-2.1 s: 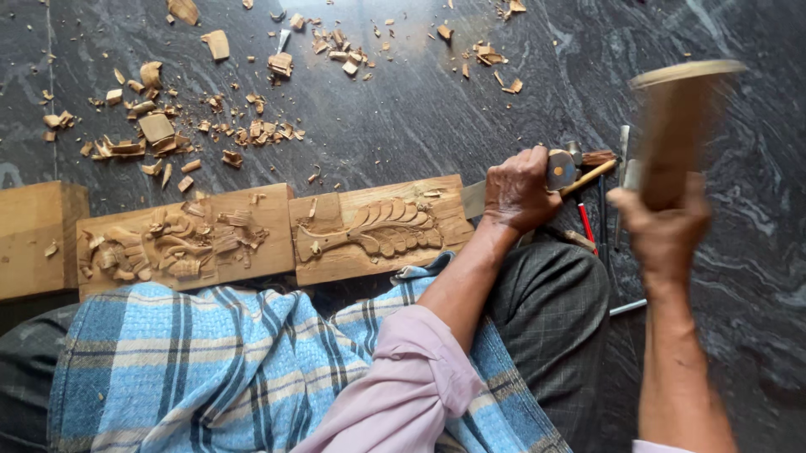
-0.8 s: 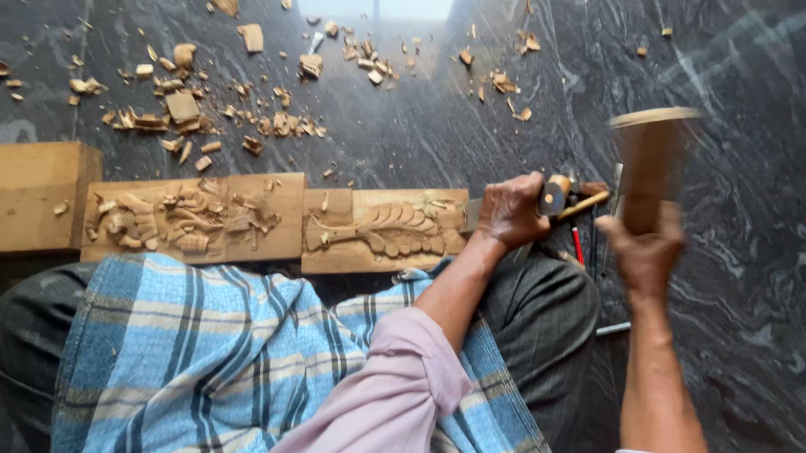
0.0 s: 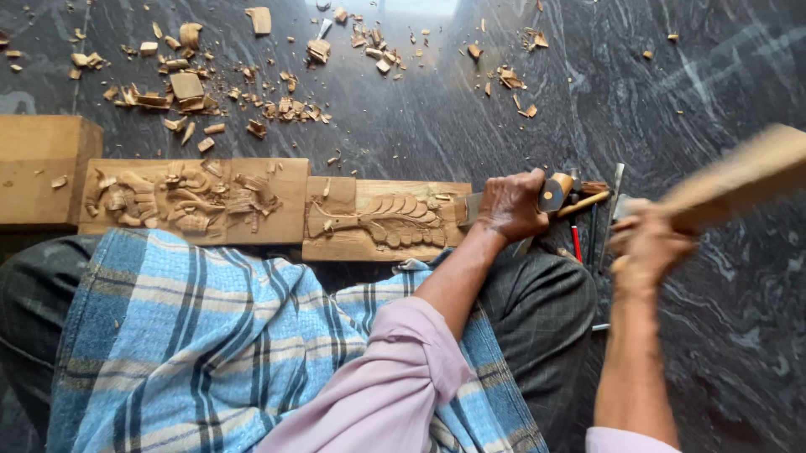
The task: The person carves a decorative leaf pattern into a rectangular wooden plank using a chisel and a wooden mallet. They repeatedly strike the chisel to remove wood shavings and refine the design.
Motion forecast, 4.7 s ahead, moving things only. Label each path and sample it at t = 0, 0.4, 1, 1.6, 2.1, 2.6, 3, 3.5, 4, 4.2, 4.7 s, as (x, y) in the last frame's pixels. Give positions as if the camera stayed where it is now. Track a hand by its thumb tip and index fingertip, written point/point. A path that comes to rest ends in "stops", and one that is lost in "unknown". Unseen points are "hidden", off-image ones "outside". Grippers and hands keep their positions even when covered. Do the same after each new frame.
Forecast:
wooden block mallet: (720, 189) (580, 192) (742, 194) (710, 168) (574, 184) (700, 155) (678, 222) (738, 254) (697, 150) (578, 171) (693, 128)
flat metal chisel blade: (514, 201) (512, 206) (514, 203) (510, 206) (504, 204) (501, 200) (510, 198) (508, 182) (508, 185) (501, 180) (499, 179)
left hand: (547, 204)/(537, 192) (547, 204)/(537, 191) (549, 203)/(535, 193) (544, 206)/(532, 195) (538, 200)/(532, 186) (539, 198)/(529, 184) (551, 194)/(548, 183) (550, 177)/(539, 168) (546, 181)/(536, 169) (555, 181)/(534, 167) (536, 176)/(528, 165)
right hand: (620, 210)/(640, 212) (582, 232)/(611, 215) (624, 210)/(655, 201) (623, 206)/(638, 212) (585, 219)/(609, 205) (602, 203)/(616, 201) (605, 251)/(649, 243) (664, 255)/(708, 252) (619, 186)/(649, 178) (608, 196)/(640, 184) (609, 177)/(634, 180)

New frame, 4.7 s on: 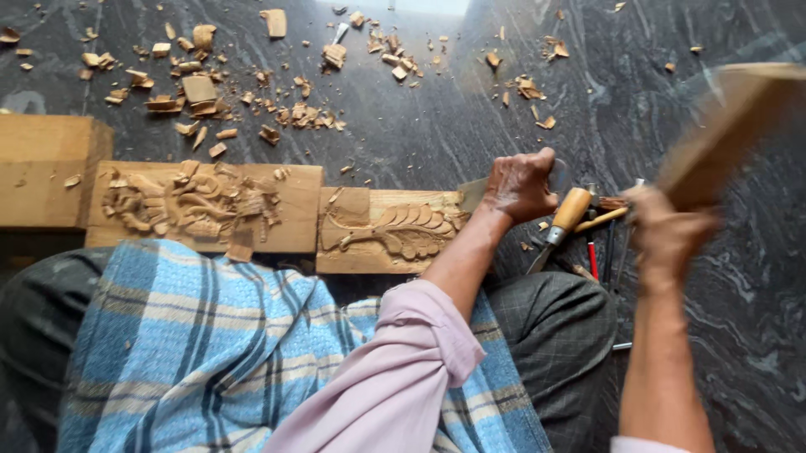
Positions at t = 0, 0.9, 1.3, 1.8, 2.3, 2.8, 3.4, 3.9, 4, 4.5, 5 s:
wooden block mallet: (718, 141) (606, 156) (710, 154) (724, 220) (770, 283) (762, 224) (692, 144) (601, 160) (602, 164) (675, 159) (618, 136)
flat metal chisel blade: (511, 185) (504, 182) (505, 189) (477, 131) (508, 198) (508, 198) (505, 196) (503, 195) (502, 194) (499, 192) (496, 189)
left hand: (550, 184)/(542, 172) (544, 185)/(539, 169) (536, 189)/(534, 175) (505, 116)/(511, 112) (553, 199)/(543, 186) (558, 196)/(542, 185) (545, 190)/(535, 178) (542, 186)/(531, 174) (537, 185)/(529, 174) (529, 180)/(526, 166) (527, 175)/(522, 162)
right hand: (626, 188)/(652, 192) (597, 207)/(614, 195) (608, 203)/(622, 197) (631, 250)/(671, 245) (689, 278)/(734, 276) (639, 228)/(665, 220) (625, 204)/(645, 202) (584, 218)/(604, 194) (586, 218)/(610, 192) (591, 210)/(605, 213) (577, 206)/(590, 188)

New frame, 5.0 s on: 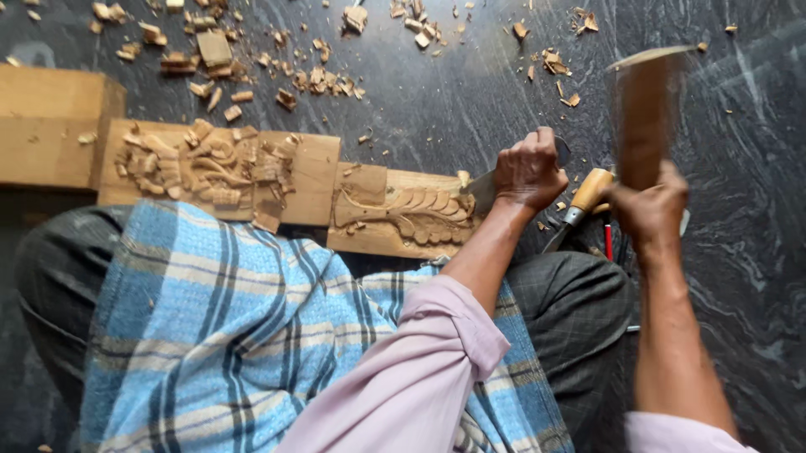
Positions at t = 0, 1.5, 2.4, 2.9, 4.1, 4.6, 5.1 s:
wooden block mallet: (645, 123) (577, 136) (619, 130) (632, 126) (675, 133) (689, 144) (725, 155)
flat metal chisel blade: (516, 174) (506, 173) (445, 119) (486, 49) (525, 167) (519, 171) (543, 153)
left hand: (549, 160)/(545, 147) (541, 155)/(529, 135) (481, 58)/(453, 75) (516, 10)/(497, 16) (560, 167)/(558, 154) (549, 176)/(548, 163) (586, 144)/(589, 142)
right hand: (597, 194)/(611, 176) (590, 188)/(607, 163) (601, 190)/(633, 169) (602, 189)/(639, 171) (610, 201)/(636, 187) (595, 199)/(614, 192) (639, 195)/(672, 195)

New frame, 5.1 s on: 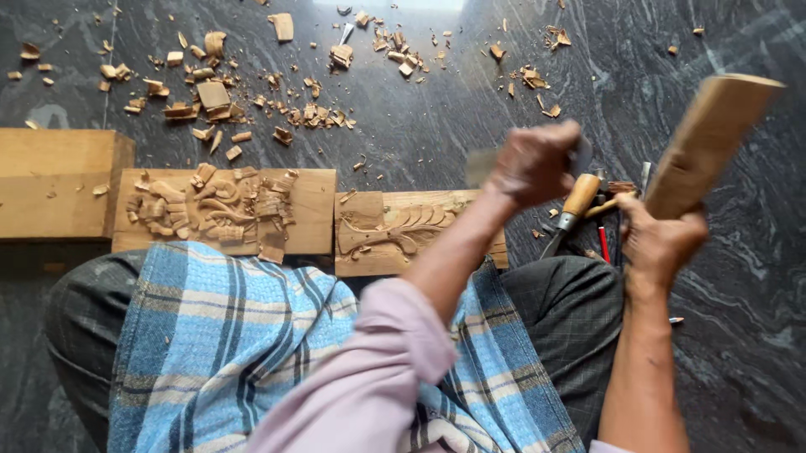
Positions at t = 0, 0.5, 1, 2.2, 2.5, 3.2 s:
wooden block mallet: (703, 151) (755, 209) (643, 136) (607, 151) (609, 145) (609, 138)
flat metal chisel blade: (525, 162) (513, 177) (509, 179) (338, 27) (401, 115) (459, 148)
left hand: (566, 150)/(568, 149) (546, 177)/(543, 165) (541, 177)/(537, 164) outside/(338, 31) (390, 47)/(389, 60) (469, 126)/(473, 114)
right hand: (624, 196)/(657, 193) (710, 189)/(755, 193) (595, 196)/(601, 198) (559, 199)/(575, 200) (557, 188)/(578, 185) (558, 185)/(579, 183)

